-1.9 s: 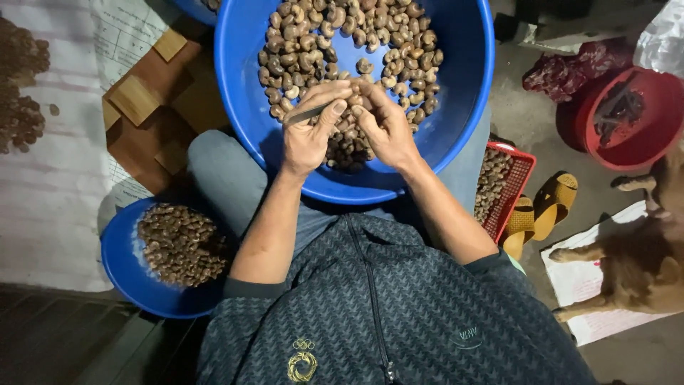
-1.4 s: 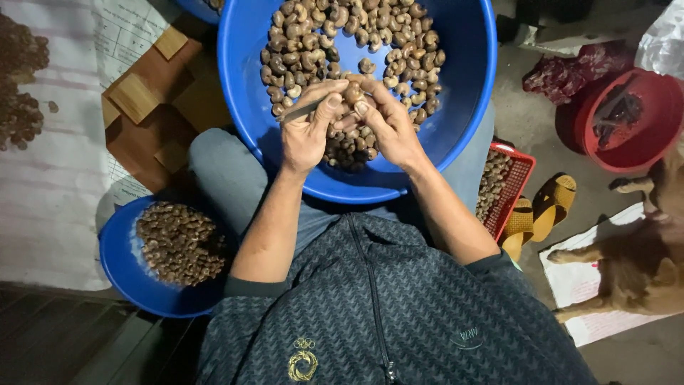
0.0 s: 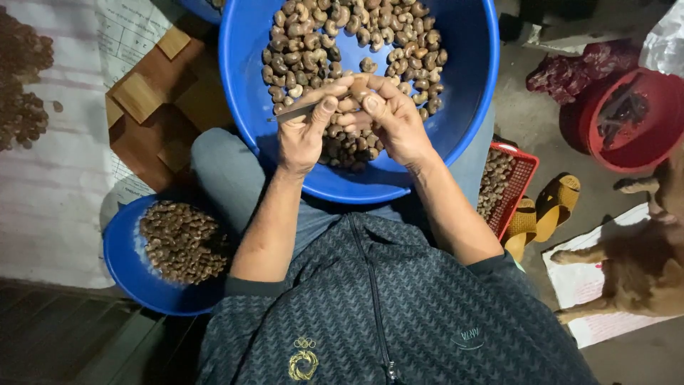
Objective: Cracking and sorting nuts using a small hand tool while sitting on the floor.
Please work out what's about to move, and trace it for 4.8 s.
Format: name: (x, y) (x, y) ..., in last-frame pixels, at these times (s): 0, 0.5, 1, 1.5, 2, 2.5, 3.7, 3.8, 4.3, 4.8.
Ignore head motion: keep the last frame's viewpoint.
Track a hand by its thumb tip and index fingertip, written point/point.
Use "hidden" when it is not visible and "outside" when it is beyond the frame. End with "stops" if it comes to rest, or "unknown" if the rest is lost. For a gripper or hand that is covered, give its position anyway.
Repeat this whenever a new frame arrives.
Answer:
small metal knife: (303, 110) (300, 102) (297, 96) (297, 98) (282, 102) (295, 101) (310, 109) stops
left hand: (327, 99)/(340, 85) (324, 88)/(332, 75) (319, 85)/(327, 78) (319, 87)/(327, 81) (302, 92)/(310, 79) (319, 94)/(326, 84) (340, 101)/(352, 90) (333, 99)/(346, 90) (331, 97)/(343, 89) (336, 100)/(352, 93)
right hand: (370, 96)/(357, 77) (366, 101)/(352, 81) (512, 122)/(526, 116) (503, 144)/(513, 153) (400, 40)/(395, 9) (369, 61)/(374, 47) (361, 102)/(364, 91) (361, 102)/(363, 92) (360, 105)/(362, 95) (368, 97)/(367, 92)

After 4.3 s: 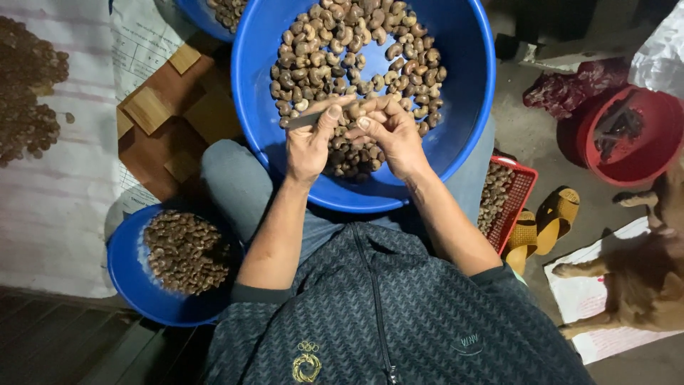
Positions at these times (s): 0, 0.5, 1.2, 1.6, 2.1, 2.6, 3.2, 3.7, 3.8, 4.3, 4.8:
right hand: (363, 119)/(364, 109) (371, 112)/(369, 106) (378, 108)/(372, 98) (377, 108)/(368, 99) (376, 109)/(364, 99) (373, 112)/(367, 99) (365, 117)/(365, 99) (348, 122)/(357, 100) (353, 120)/(359, 103) (352, 120)/(360, 106) (362, 118)/(358, 110)

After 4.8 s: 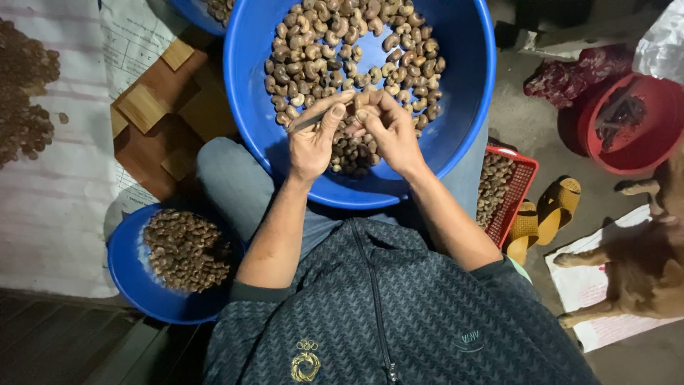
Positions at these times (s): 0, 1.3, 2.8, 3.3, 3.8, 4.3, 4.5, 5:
cashew nut: (354, 108) (356, 106) (354, 104) (357, 103) (358, 99) (356, 102) (386, 100) hidden
left hand: (340, 106)/(350, 96) (337, 107)/(349, 96) (338, 109)/(351, 97) (336, 107)/(348, 94) (337, 112)/(346, 97) (338, 111)/(348, 99) (334, 108)/(347, 98) (325, 100)/(336, 90)
right hand: (362, 112)/(358, 104) (367, 110)/(356, 104) (364, 106)/(357, 99) (369, 104)/(362, 99) (371, 101)/(362, 96) (368, 106)/(364, 100) (396, 100)/(391, 93) (524, 168)/(527, 177)

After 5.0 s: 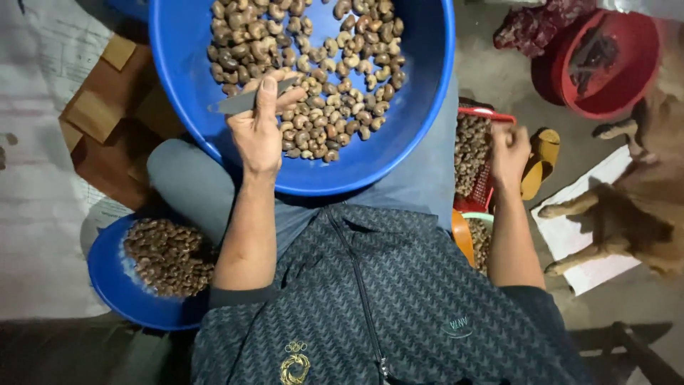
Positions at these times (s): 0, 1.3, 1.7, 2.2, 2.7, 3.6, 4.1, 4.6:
small metal knife: (248, 101) (249, 96) (275, 104) (271, 106) (270, 105) (271, 111) (269, 112) (273, 117)
cashew nut: hidden (310, 69) (319, 93) (320, 94) (317, 96) (321, 97) stops
left hand: (269, 84)/(280, 71) (273, 91)/(275, 73) (301, 98)/(309, 87) (299, 98)/(309, 86) (298, 101)/(304, 90) (302, 100)/(310, 89) (302, 99)/(309, 85) (309, 107)/(316, 94)
right hand: (497, 128)/(501, 137) (309, 54)/(309, 51) (323, 104)/(320, 79) (320, 106)/(318, 75) (318, 110)/(311, 79) (325, 108)/(319, 81) (334, 94)/(323, 74) (323, 101)/(315, 71)

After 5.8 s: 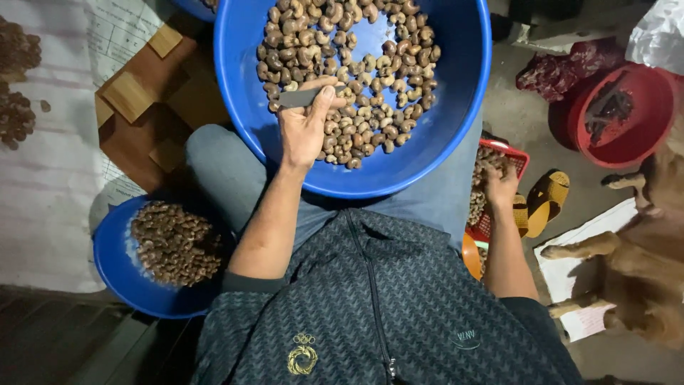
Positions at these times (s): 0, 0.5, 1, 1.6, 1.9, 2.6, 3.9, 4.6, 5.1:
small metal knife: (306, 97) (306, 99) (306, 99) (311, 102) (317, 107) (311, 106) (313, 108) (311, 108) (319, 109)
cashew nut: hidden hidden hidden (381, 73) (356, 92) (353, 98) (357, 102) stops
left hand: (327, 91)/(334, 83) (331, 95)/(335, 80) (330, 96)/(336, 85) (335, 99)/(339, 84) (340, 99)/(348, 89) (336, 101)/(345, 94) (341, 99)/(352, 90) (340, 100)/(350, 89) (347, 102)/(357, 92)
right hand: (491, 165)/(502, 160) (463, 85)/(461, 51) (409, 50)/(398, 30) (392, 78)/(387, 66) (363, 99)/(356, 84) (359, 109)/(361, 86) stops

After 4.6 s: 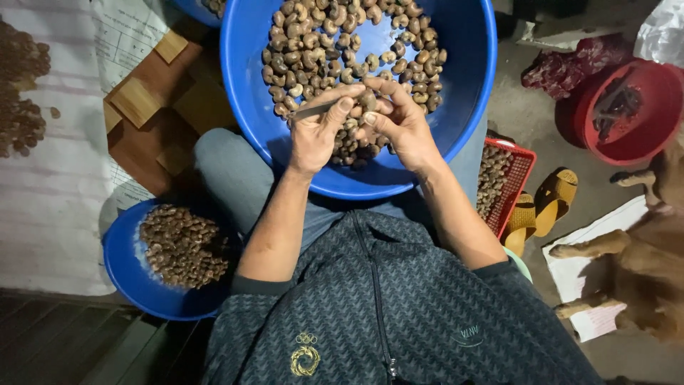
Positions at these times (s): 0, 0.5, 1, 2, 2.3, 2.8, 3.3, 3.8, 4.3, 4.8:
small metal knife: (320, 109) (328, 110) (323, 109) (325, 113) (323, 109) (325, 113) (320, 107) (301, 100) (293, 105) (288, 61)
cashew nut: (367, 101) (369, 104) (368, 103) (370, 94) (368, 100) (372, 100) (370, 103) (536, 130) hidden hidden
left hand: (349, 100)/(359, 89) (356, 103)/(365, 92) (356, 101)/(366, 94) (357, 102)/(366, 93) (355, 99)/(362, 90) (364, 104)/(371, 92) (352, 100)/(359, 91) (325, 89)/(332, 82) (317, 94)/(319, 85) (312, 53)/(317, 44)
right hand: (370, 115)/(370, 81) (366, 115)/(371, 83) (364, 116)/(375, 83) (377, 105)/(366, 81) (379, 107)/(364, 83) (383, 107)/(366, 84) (383, 111)/(367, 91) (553, 126)/(553, 116) (502, 186)/(503, 185) (543, 85)/(555, 62)

